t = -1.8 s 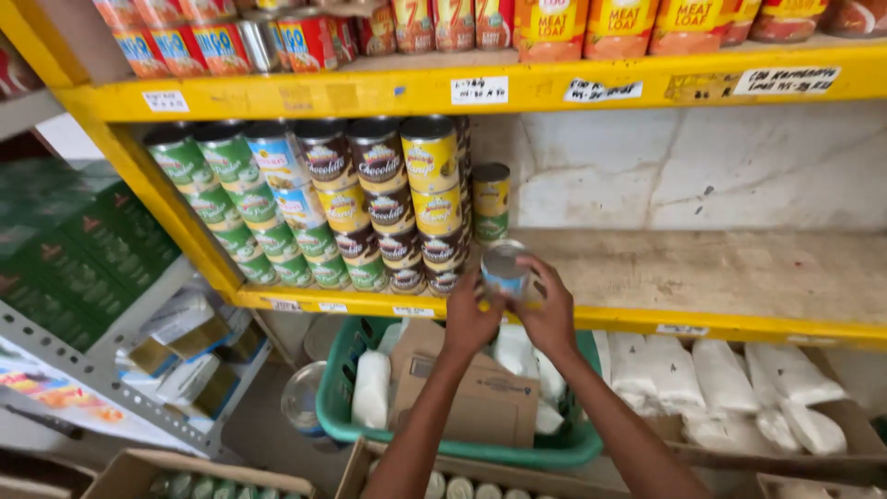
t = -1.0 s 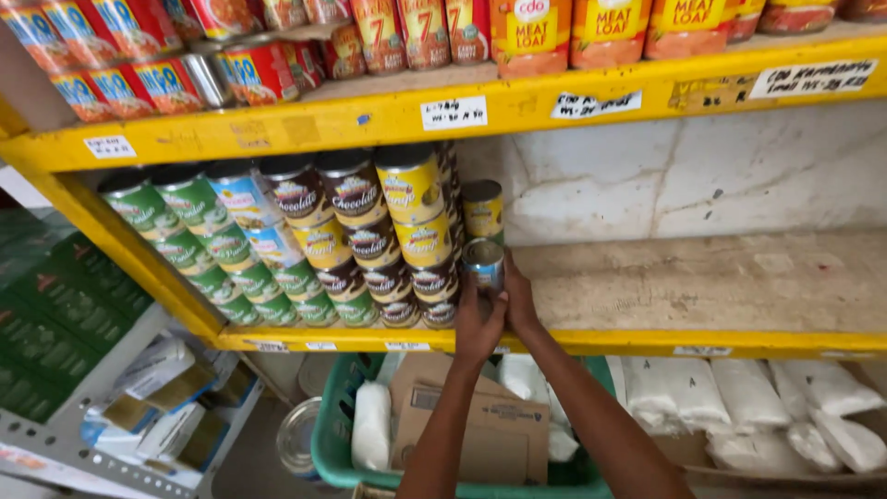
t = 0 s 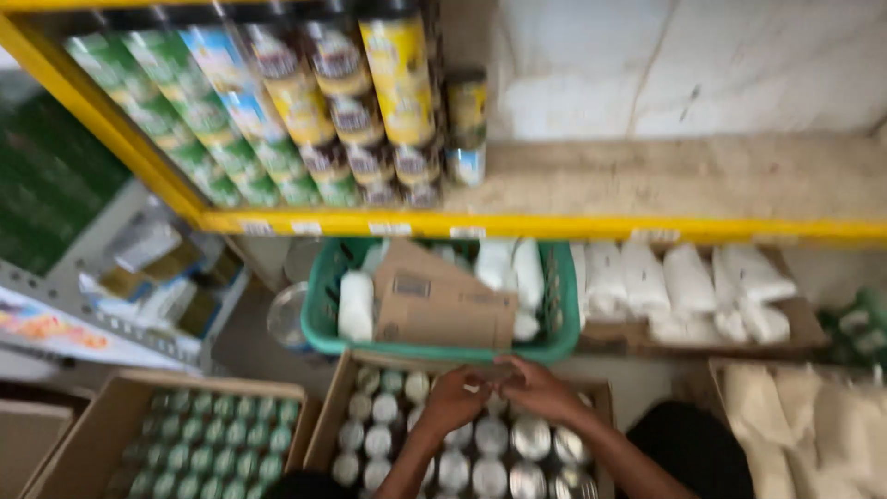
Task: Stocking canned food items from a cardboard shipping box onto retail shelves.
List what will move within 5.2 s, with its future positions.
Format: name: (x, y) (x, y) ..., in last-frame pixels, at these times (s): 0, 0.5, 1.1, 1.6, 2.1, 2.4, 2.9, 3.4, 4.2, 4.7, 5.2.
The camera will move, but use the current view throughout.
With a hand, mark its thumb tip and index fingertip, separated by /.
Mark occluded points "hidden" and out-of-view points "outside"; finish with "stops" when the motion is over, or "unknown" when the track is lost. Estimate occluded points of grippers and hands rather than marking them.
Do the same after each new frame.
light blue labeled can: hidden outside outside outside (505, 460) (492, 432) (503, 392) (478, 282) (478, 130) stops
left hand: (491, 386)/(479, 379) (512, 488)/(496, 465) outside outside/(526, 488) (495, 453)/(497, 448) (483, 424)/(495, 431) (492, 413)/(484, 419) (484, 300)/(462, 266) (498, 187)/(464, 151) (502, 203)/(466, 164) (498, 211)/(473, 174)
right hand: (502, 396)/(494, 364) (533, 469)/(540, 464) outside (541, 484)/(536, 487) (517, 459)/(518, 454) (511, 433)/(512, 436) (510, 395)/(505, 381) (485, 301)/(487, 258) (472, 149)/(494, 102) (474, 147)/(497, 99) (503, 161)/(520, 131)

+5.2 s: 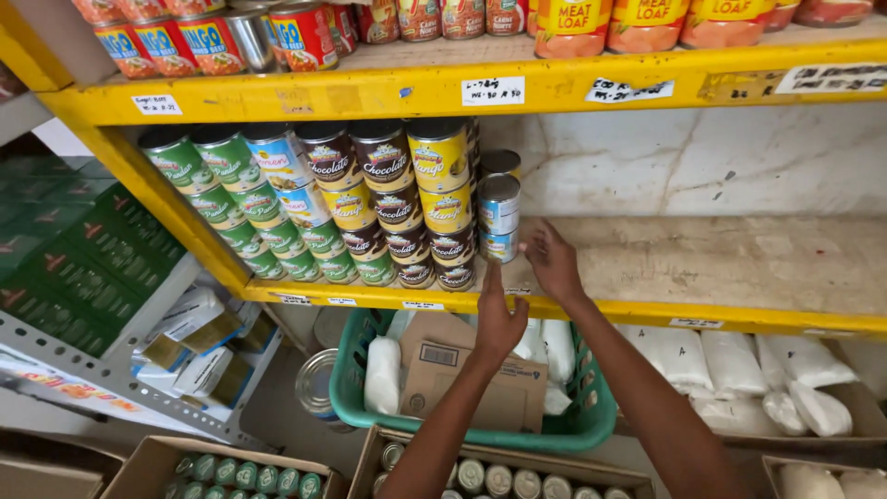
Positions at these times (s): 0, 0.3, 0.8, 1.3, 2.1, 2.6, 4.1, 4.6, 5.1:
light blue labeled can: outside outside outside outside outside outside (545, 423) (520, 194) (494, 281)
left hand: (520, 297)/(493, 260) (511, 361)/(503, 330) outside outside outside outside (531, 441)/(523, 407) (516, 205)/(512, 182) (501, 306)/(475, 280)
right hand: (523, 246)/(539, 217) (564, 329)/(559, 319) outside outside outside outside (560, 452)/(562, 403) (522, 222)/(539, 174) (505, 302)/(515, 264)

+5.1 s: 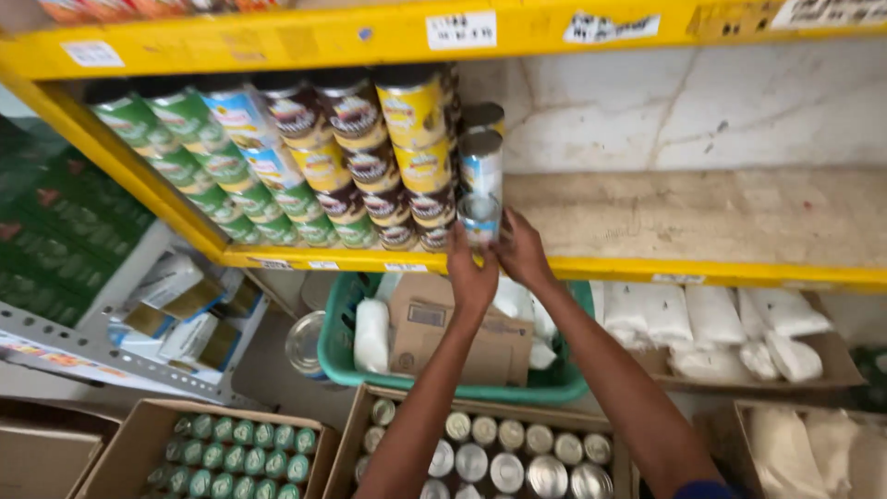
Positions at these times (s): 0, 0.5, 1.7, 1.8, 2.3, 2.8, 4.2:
light blue labeled can: outside outside outside outside outside outside (532, 469)
left hand: (487, 248)/(460, 221) (488, 260)/(463, 222) (481, 341)/(461, 309) (490, 368)/(468, 337) (539, 494)/(531, 480) outside (551, 491)/(527, 439)
right hand: (491, 243)/(502, 203) (488, 238)/(497, 197) (527, 297)/(539, 270) (544, 334)/(554, 307) (604, 485)/(597, 471) outside (554, 487)/(552, 432)

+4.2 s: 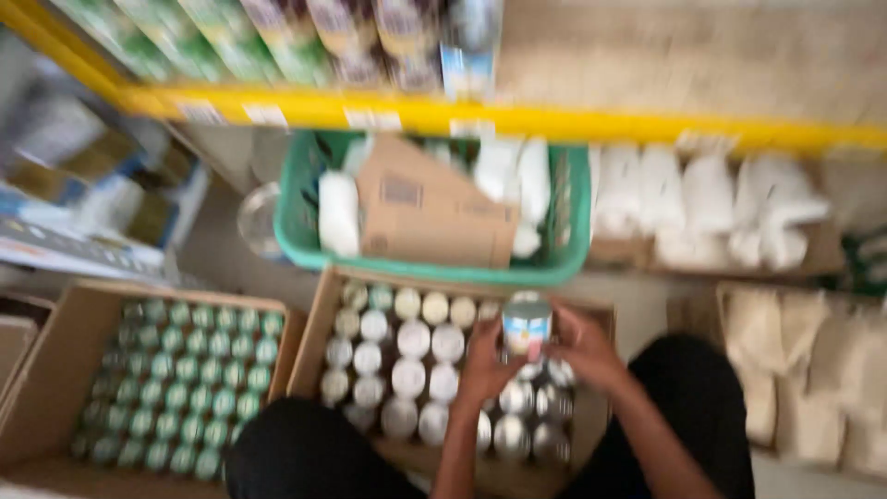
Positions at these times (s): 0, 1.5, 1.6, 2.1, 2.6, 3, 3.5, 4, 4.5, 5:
light blue labeled can: (525, 327) outside outside stops
light blue labeled can: (533, 342) (533, 342) (533, 342) (533, 342) (533, 342) (533, 342) (537, 341) (531, 356) (515, 343) (497, 329)
left hand: (536, 352)/(516, 307) (457, 111)/(440, 64) (450, 122)/(432, 79) (460, 267)/(454, 260) (498, 330)/(486, 319) (513, 352)/(507, 327) (542, 367)/(527, 318) (515, 352)/(517, 342) (508, 335)/(508, 325) (493, 316)/(483, 312)
right hand: (540, 348)/(541, 300) (485, 21)/outside (494, 38)/outside (517, 249)/(521, 204) (556, 354)/(551, 332) (553, 348)/(554, 329) (558, 337)/(557, 322) (538, 369)/(526, 321) (523, 347)/(518, 316) (508, 327)/(494, 304)

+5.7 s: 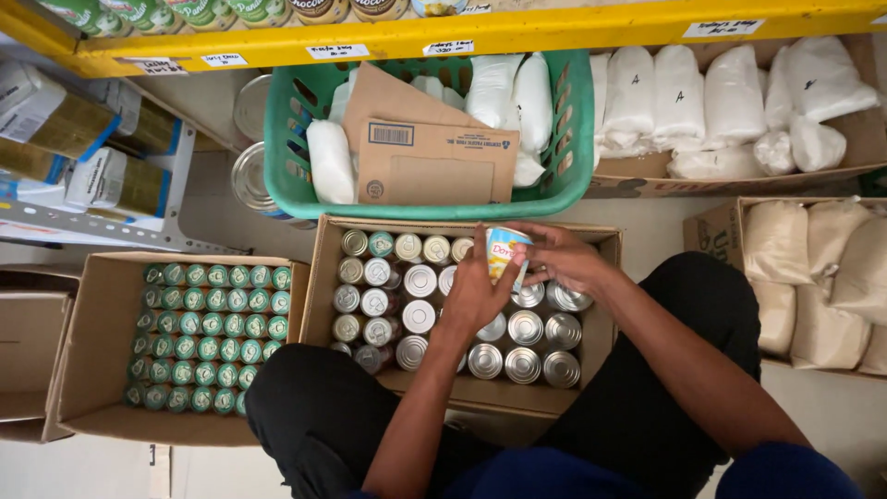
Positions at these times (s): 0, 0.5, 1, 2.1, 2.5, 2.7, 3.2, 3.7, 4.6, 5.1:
light blue labeled can: (506, 256) (502, 243) (495, 220) outside outside outside stops
light blue labeled can: (568, 294) (568, 294) (568, 294) (568, 294) (568, 294) (568, 294) (568, 294) (568, 294) (556, 279) (518, 296)
left hand: (521, 257)/(476, 225) (515, 238)/(492, 216) (503, 228)/(479, 201) outside outside outside (470, 180)/(469, 146) (506, 312)/(502, 300) (504, 323)/(494, 314) (520, 325)/(520, 275)
right hand: (518, 248)/(505, 229) (518, 237)/(503, 235) (501, 243)/(497, 207) outside outside outside (516, 152)/(511, 126) (565, 278)/(568, 265) (552, 287)/(568, 275) (528, 297)/(561, 289)

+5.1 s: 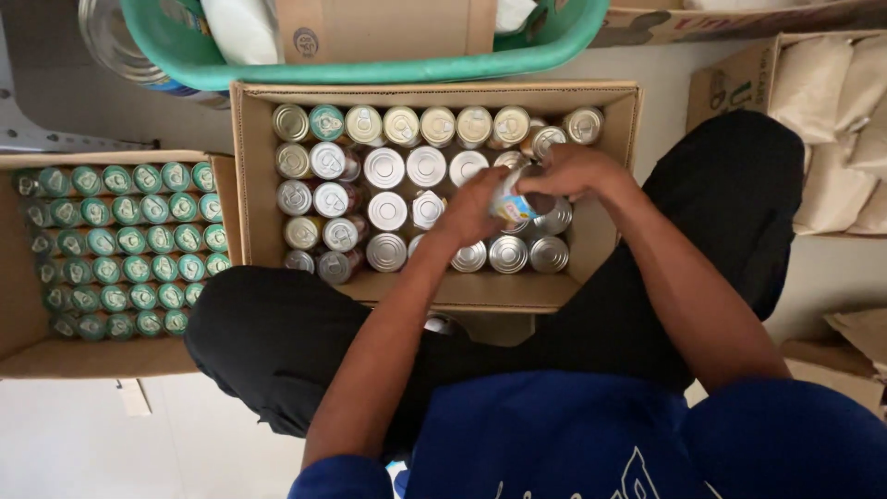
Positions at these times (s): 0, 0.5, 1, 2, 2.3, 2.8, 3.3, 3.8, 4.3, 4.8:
light blue labeled can: (518, 198) (496, 174) (485, 156) hidden hidden hidden hidden hidden hidden hidden
left hand: (510, 229)/(509, 170) (488, 195)/(494, 177) (480, 174)/(478, 166) unknown
right hand: (518, 195)/(553, 183) (507, 181)/(503, 154) (500, 162)/(492, 151) unknown

